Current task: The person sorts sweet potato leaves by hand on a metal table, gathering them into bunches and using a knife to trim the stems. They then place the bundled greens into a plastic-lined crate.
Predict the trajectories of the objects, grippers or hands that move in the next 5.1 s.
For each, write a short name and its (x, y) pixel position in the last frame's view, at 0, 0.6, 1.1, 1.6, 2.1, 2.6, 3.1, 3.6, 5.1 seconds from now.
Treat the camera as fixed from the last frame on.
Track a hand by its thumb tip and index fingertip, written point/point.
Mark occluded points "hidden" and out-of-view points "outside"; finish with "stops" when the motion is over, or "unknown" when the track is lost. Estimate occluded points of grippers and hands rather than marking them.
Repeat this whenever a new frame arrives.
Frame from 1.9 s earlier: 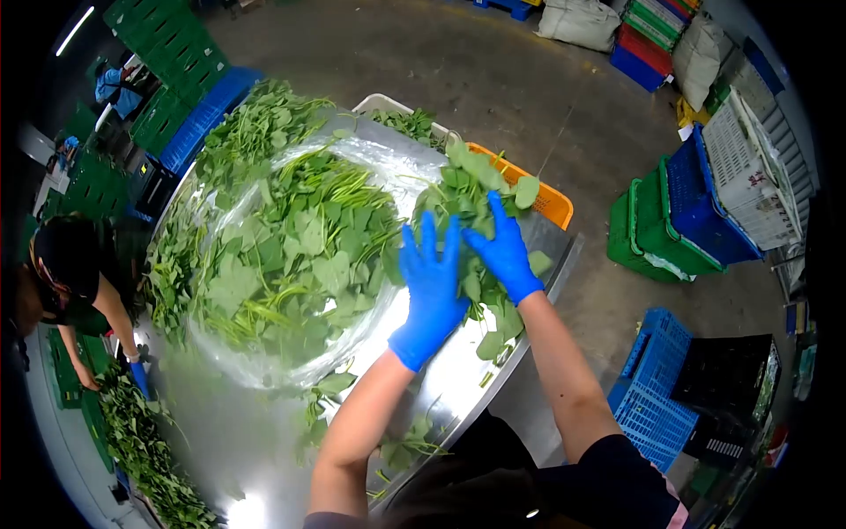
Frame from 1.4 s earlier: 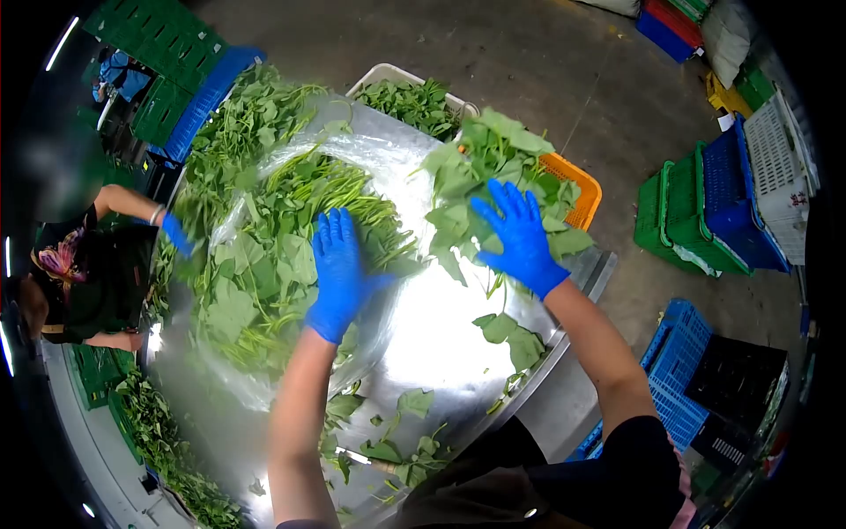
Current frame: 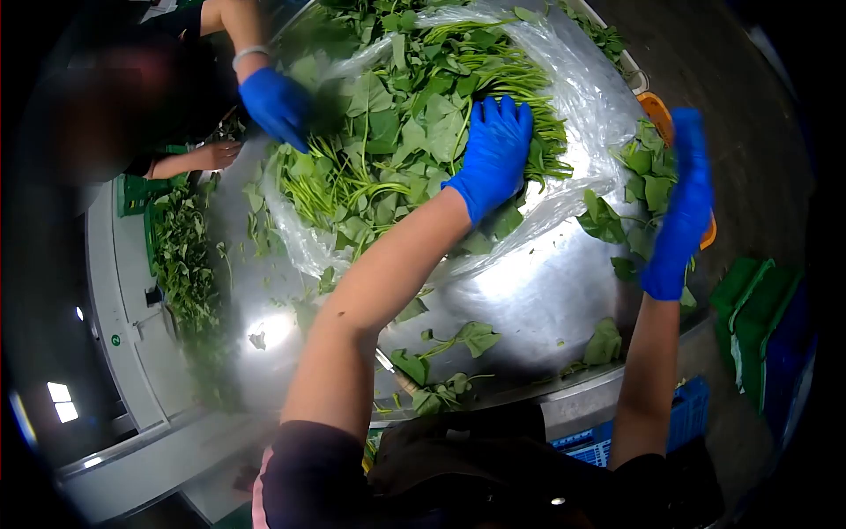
bunch of sweet potato greens: (486, 139) (478, 132) (482, 135) (485, 136) (444, 130) (409, 149) (423, 156) (432, 154) (248, 356)
left hand: (514, 163)/(520, 109) (515, 159)/(520, 104) (517, 157)/(521, 108) (514, 159)/(521, 98) (486, 152)/(486, 96) (461, 162)/(440, 109) (485, 178)/(477, 121) (488, 170)/(490, 112) (218, 373)/(207, 345)
right hand: (692, 160)/(687, 122) (708, 303)/outside (658, 185)/(594, 137) (644, 205)/(603, 174) (608, 198)/(594, 175) (565, 158)/(581, 126) (530, 121)/(524, 92) (535, 131)/(520, 112) (428, 297)/(420, 284)

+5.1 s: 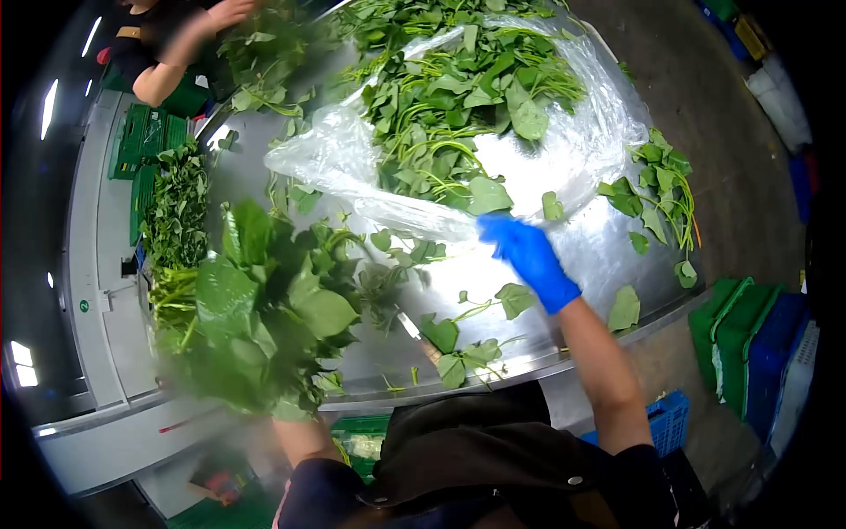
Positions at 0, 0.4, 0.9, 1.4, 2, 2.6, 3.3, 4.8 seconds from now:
bunch of sweet potato greens: (258, 307) (242, 358) (261, 370) (282, 371) (276, 371) (229, 366) (266, 341) (272, 327)
wooden-handled knife: (419, 336) (419, 336) (419, 336) (419, 336) (419, 336) (411, 337) (402, 339) hidden
clear plastic bag of greens: (476, 132) (457, 138) stops
left hand: (250, 290)/(240, 257) (233, 350)/(228, 323) (265, 377)/(250, 348) (291, 384)/(285, 364) (290, 380)/(282, 360) (238, 369)/(229, 349) (298, 345)/(269, 305) (292, 313)/(281, 295)
right hand: (487, 239)/(476, 231) (347, 303)/(341, 274) (280, 335)/(277, 331) (318, 349)/(313, 338) (313, 359)/(298, 347) (383, 350)/(382, 333) (388, 365)/(398, 349) (320, 353)/(325, 349)

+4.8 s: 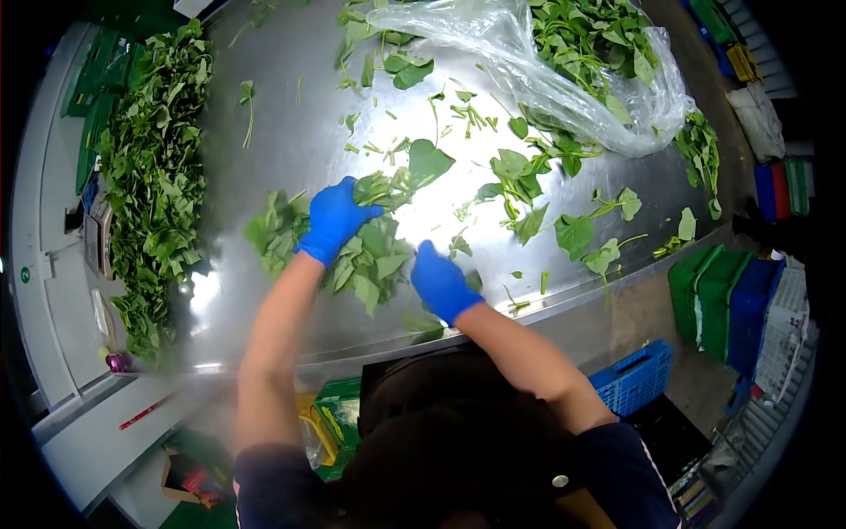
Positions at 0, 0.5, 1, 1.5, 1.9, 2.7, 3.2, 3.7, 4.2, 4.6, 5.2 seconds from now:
bunch of sweet potato greens: (337, 238) (328, 269) (344, 297) (310, 298) (371, 267) (385, 265) (396, 260) (401, 268) (349, 237) (326, 246) (326, 246)
wooden-handled knife: hidden (487, 240) (423, 269) (533, 217) (536, 209) stops
left hand: (380, 212)/(355, 189) (342, 246)/(323, 206) (357, 284)/(328, 237) (309, 253)/(300, 229) (377, 223)/(350, 210) (349, 280)/(348, 249) (355, 283)/(353, 265) (353, 268)/(364, 251) (263, 300)/(264, 272) (263, 301)/(251, 278) (434, 296)/(431, 265)
right hand: (419, 269)/(422, 263) (489, 266)/(490, 247) (456, 286)/(444, 260) (537, 236)/(535, 216) (406, 258)/(407, 220) (390, 283)/(405, 225) (405, 285)/(425, 256) (397, 257)/(398, 245) (474, 239)/(456, 205) (497, 242)/(497, 221) (462, 232)/(464, 221)

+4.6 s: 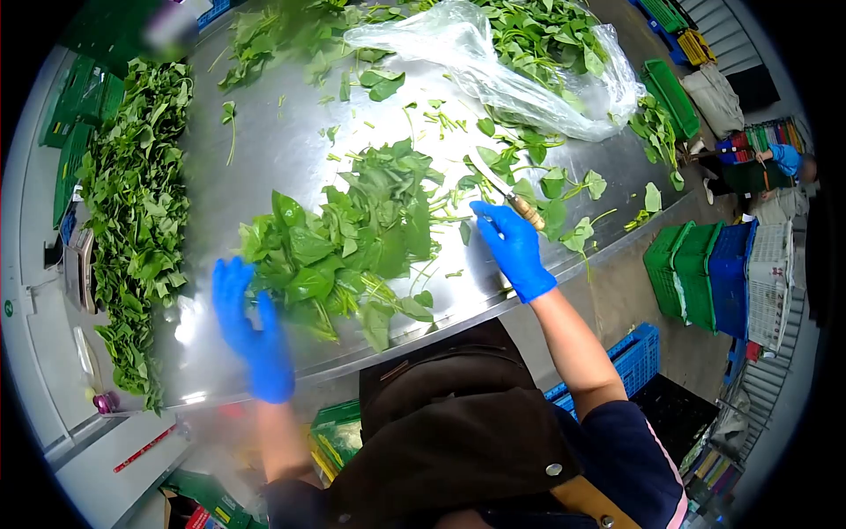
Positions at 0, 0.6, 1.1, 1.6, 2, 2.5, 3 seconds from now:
handful of dull green leaves: (394, 188) (394, 188) (396, 187) (393, 189) (566, 171) (564, 181) (564, 181)
leafy sprig: hidden hidden hidden (353, 233) (353, 233) (414, 170) (493, 162)
left hand: (265, 294)/(255, 266) (430, 278)/(425, 247) (349, 285)/(323, 266) (333, 300)/(310, 280) (331, 333)/(328, 321) (281, 348)/(276, 338) (292, 341)/(283, 329)
right hand: (481, 222)/(478, 205) (446, 222)/(446, 213) (414, 220)/(433, 157) (389, 223)/(411, 163) (576, 161)/(605, 123) (425, 230)/(430, 214) (349, 304)/(351, 283)

